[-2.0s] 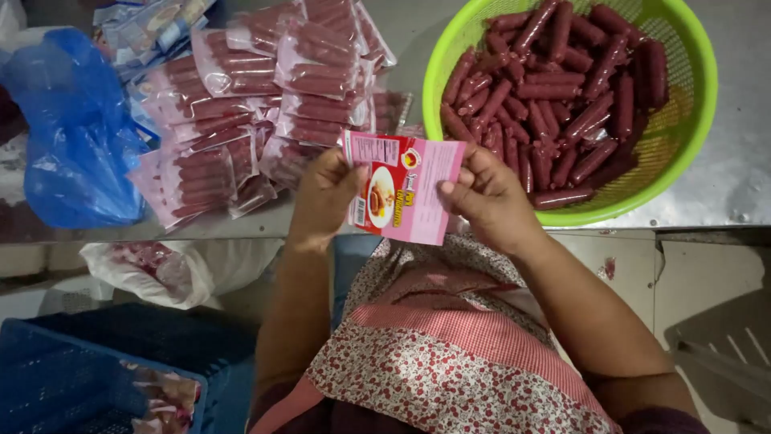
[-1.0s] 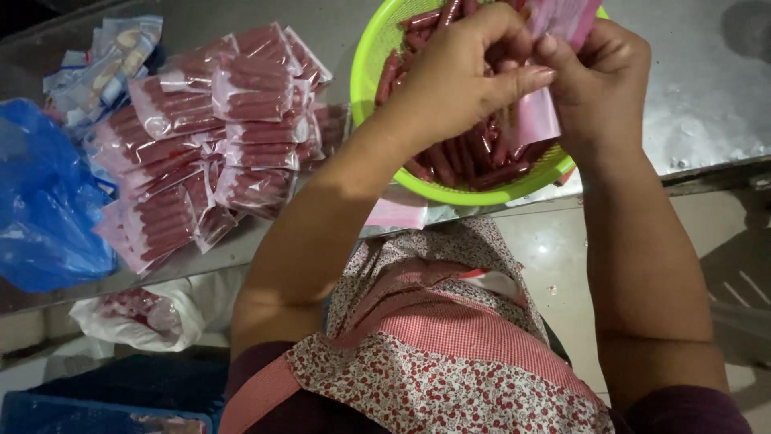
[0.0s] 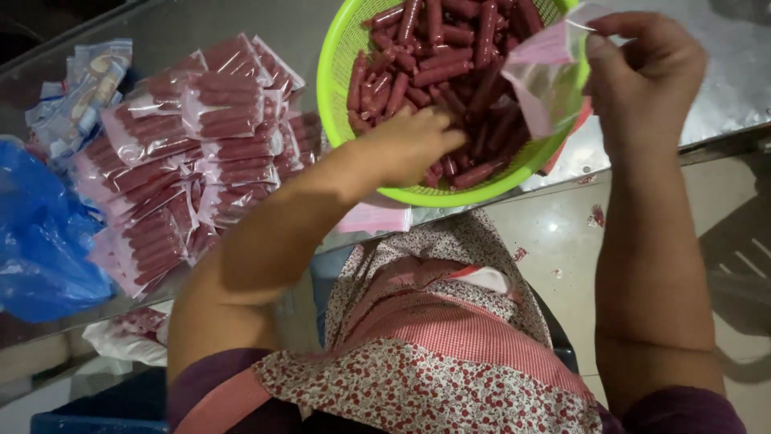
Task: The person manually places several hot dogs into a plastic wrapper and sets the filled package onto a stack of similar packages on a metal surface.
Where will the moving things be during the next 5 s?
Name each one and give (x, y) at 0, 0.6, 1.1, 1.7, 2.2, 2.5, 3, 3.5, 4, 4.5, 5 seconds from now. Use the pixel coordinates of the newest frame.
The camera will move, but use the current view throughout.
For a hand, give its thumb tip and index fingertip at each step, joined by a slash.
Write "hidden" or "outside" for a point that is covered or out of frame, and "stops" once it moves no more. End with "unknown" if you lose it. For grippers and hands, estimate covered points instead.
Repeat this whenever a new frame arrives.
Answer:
pink printed plastic wrapper: (548, 72) (503, 81) (506, 82) (462, 82) (444, 64) (453, 65) (499, 71) (497, 84) (453, 103) (420, 109) (435, 104)
handful of red hot dogs: hidden hidden (444, 133) (387, 100) (413, 131) (430, 88) (501, 80) (500, 81) (465, 98) (426, 118) (436, 114)
single red hot dog: hidden hidden hidden hidden hidden hidden hidden (424, 111) (437, 94) hidden hidden
left hand: (415, 161)/(466, 140) (431, 158)/(433, 162) (441, 152)/(430, 153) (402, 98)/(402, 77) (430, 136)/(438, 122) (428, 105)/(429, 65) (441, 128)/(443, 108) (429, 122)/(428, 94) (430, 112)/(433, 83) (404, 106)/(420, 64) (395, 103)/(420, 35)
right hand: (590, 36)/(589, 31) (532, 65)/(535, 42) (545, 60)/(540, 40) (484, 53)/(477, 36) (448, 66)/(438, 50) (453, 64)/(447, 55) (537, 12)/(528, 13) (538, 26)/(528, 25) (463, 61)/(459, 57) (486, 54)/(482, 25) (435, 121)/(431, 88)

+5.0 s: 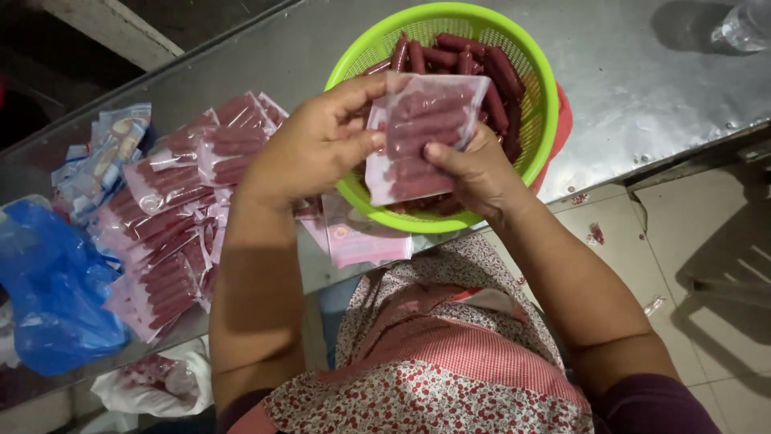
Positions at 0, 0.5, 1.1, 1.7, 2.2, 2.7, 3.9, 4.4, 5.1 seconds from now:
pink printed plastic wrapper: (422, 136) (411, 137) (401, 153) (356, 147) (166, 138) (204, 151) (219, 139) stops
pink printed plastic wrapper: hidden hidden hidden hidden (336, 233) (337, 228) (390, 133) (479, 70) (568, 78)
handful of red hot dogs: (424, 145) (411, 152) (399, 163) (352, 155) (176, 144) (217, 146) hidden hidden hidden
left hand: (387, 138)/(404, 81) (380, 97)/(362, 45) (357, 93)/(357, 88) (325, 112)/(335, 117) (99, 119)/(105, 122) (179, 154)/(158, 136) (351, 134)/(310, 78) (473, 83)/(458, 84) (442, 118)/(448, 91)
right hand: (424, 151)/(419, 123) (438, 129)/(404, 121) (434, 126)/(383, 124) (414, 128)/(369, 134) (334, 229)/(345, 213) (364, 252)/(346, 238) (416, 142)/(415, 133) (482, 54)/(484, 74) (639, 53)/(646, 41)

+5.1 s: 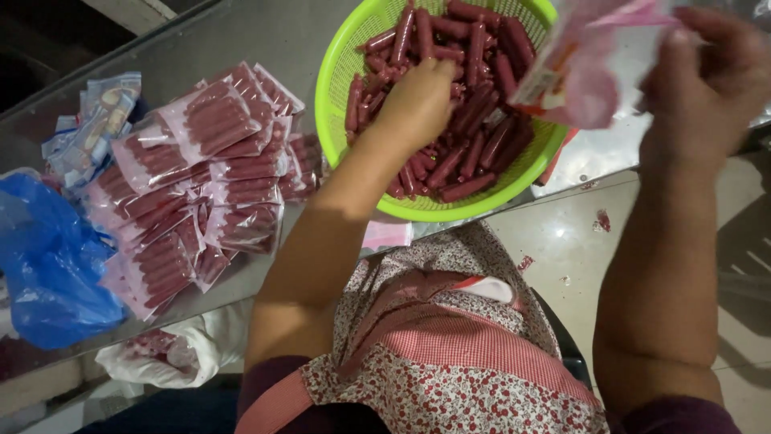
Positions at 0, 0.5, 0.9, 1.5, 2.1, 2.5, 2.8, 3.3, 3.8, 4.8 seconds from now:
pink printed plastic wrapper: (590, 63) (632, 173) (584, 178) (588, 190) (655, 86) (451, 114) (426, 116) (432, 115) (446, 106) (444, 116)
handful of red hot dogs: hidden hidden hidden hidden (461, 112) (358, 58) (377, 65) (392, 134) (406, 127) (413, 113)
left hand: (448, 102)/(455, 72) (478, 119)/(476, 101) (475, 109)/(486, 70) (474, 152)/(479, 130) (457, 138)/(457, 102) (379, 59)/(336, 23) (408, 83)/(370, 39) (406, 144)/(414, 108) (414, 138)/(428, 87) (421, 123)/(426, 100)
right hand: (674, 36)/(684, 23) (701, 169)/(701, 160) (651, 170)/(647, 161) (650, 183)/(644, 175) outside/(761, 52) (466, 84)/(459, 65) (433, 69)/(424, 65) (425, 73)/(419, 68) (436, 84)/(430, 78) (437, 84)/(429, 87)

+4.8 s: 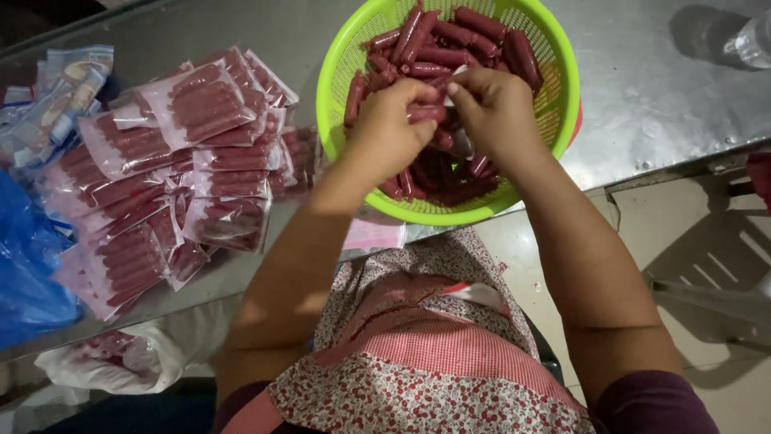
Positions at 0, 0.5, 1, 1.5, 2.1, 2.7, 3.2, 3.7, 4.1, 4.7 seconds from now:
pink printed plastic wrapper: (455, 121) (440, 97) (446, 90) (534, 64) (509, 69) (496, 93) (497, 112) (483, 121) (483, 122) (498, 85)
handful of red hot dogs: (426, 115) (437, 111) (449, 107) (526, 75) (495, 90) (486, 118) (490, 129) (485, 136) (487, 133) (497, 107)
left hand: (434, 126)/(441, 102) (449, 132)/(452, 102) (432, 93)/(445, 48) (461, 137)/(456, 96) (452, 164)/(462, 127) (420, 71)/(415, 47) (469, 61)/(442, 5) (424, 39)/(426, 36) (453, 59)/(458, 50) (481, 68)/(461, 77)
right hand: (451, 88)/(442, 90) (429, 104)/(423, 112) (473, 103)/(443, 89) (523, 90)/(529, 51) (567, 57)/(526, 23) (558, 69)/(496, 61) (557, 83)/(501, 90) (553, 75)/(483, 86) (521, 100)/(482, 95) (530, 79)/(506, 70)

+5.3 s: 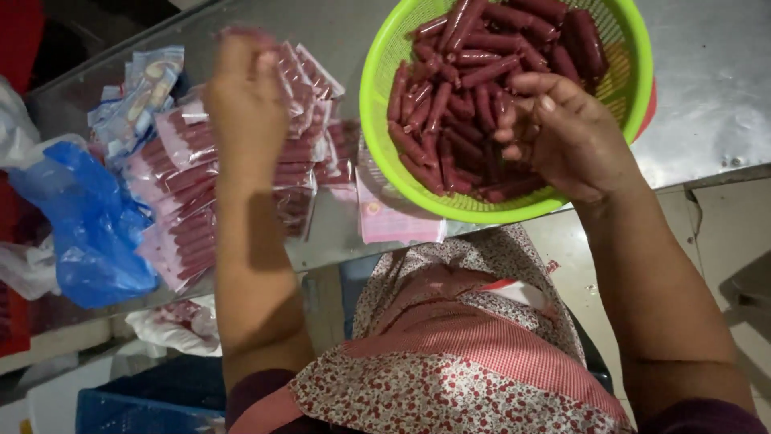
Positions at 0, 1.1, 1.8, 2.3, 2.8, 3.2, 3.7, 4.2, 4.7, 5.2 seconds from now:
pink printed plastic wrapper: (259, 66) (261, 87) stops
pink printed plastic wrapper: (398, 211) (366, 211) (392, 199) (561, 71) (584, 73) (577, 81) (559, 82) (487, 106) (503, 122) (503, 116)
handful of red hot dogs: hidden hidden hidden hidden hidden hidden (447, 76) (439, 83) (459, 108) (467, 98)
left hand: (264, 59)/(273, 48) (312, 156)/(310, 154) (327, 184)/(325, 172) (569, 87)/(540, 64) (503, 137)/(509, 74) (487, 130)/(515, 117) (453, 92)/(452, 62) (452, 90)/(432, 61) (469, 106)/(473, 86) (492, 105)/(478, 77)
right hand: (539, 107)/(517, 87) (390, 233)/(384, 228) (426, 191)/(426, 189) (552, 61)/(556, 56) (630, 35)/(631, 32) (615, 56)/(613, 42) (583, 60)/(580, 41) (498, 83)/(493, 72) (508, 72)/(494, 82) (508, 68)/(497, 68)

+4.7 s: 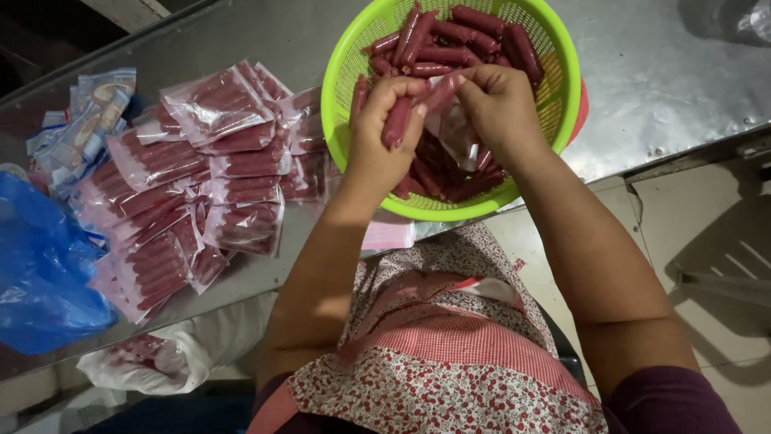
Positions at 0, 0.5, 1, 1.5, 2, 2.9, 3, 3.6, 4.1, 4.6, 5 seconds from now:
pink printed plastic wrapper: (455, 124) (455, 118) (452, 119) (455, 132) (441, 108) (426, 117) (422, 121) (413, 142) (405, 152) (415, 118) (335, 89)
handful of red hot dogs: (412, 111) (420, 102) (427, 105) (434, 108) (441, 111) (432, 127) (427, 130) (416, 152) (408, 164) (419, 139) (333, 107)
left hand: (422, 109)/(423, 89) (443, 107)/(427, 83) (447, 101)/(440, 74) (442, 54)/(443, 35) (425, 109)/(443, 68) (396, 74)/(397, 40) (387, 79)/(399, 39) (400, 108)/(402, 70) (384, 98)/(387, 70) (349, 85)/(348, 56) (314, 32)/(334, 38)
right hand: (455, 77)/(443, 88) (455, 74)/(444, 75) (458, 75)/(444, 76) (456, 75)/(447, 81) (478, 71)/(480, 43) (442, 126)/(417, 107) (459, 105)/(412, 93) (448, 115)/(413, 117) (415, 156)/(407, 141) (427, 119)/(417, 107) (396, 121)/(396, 84)

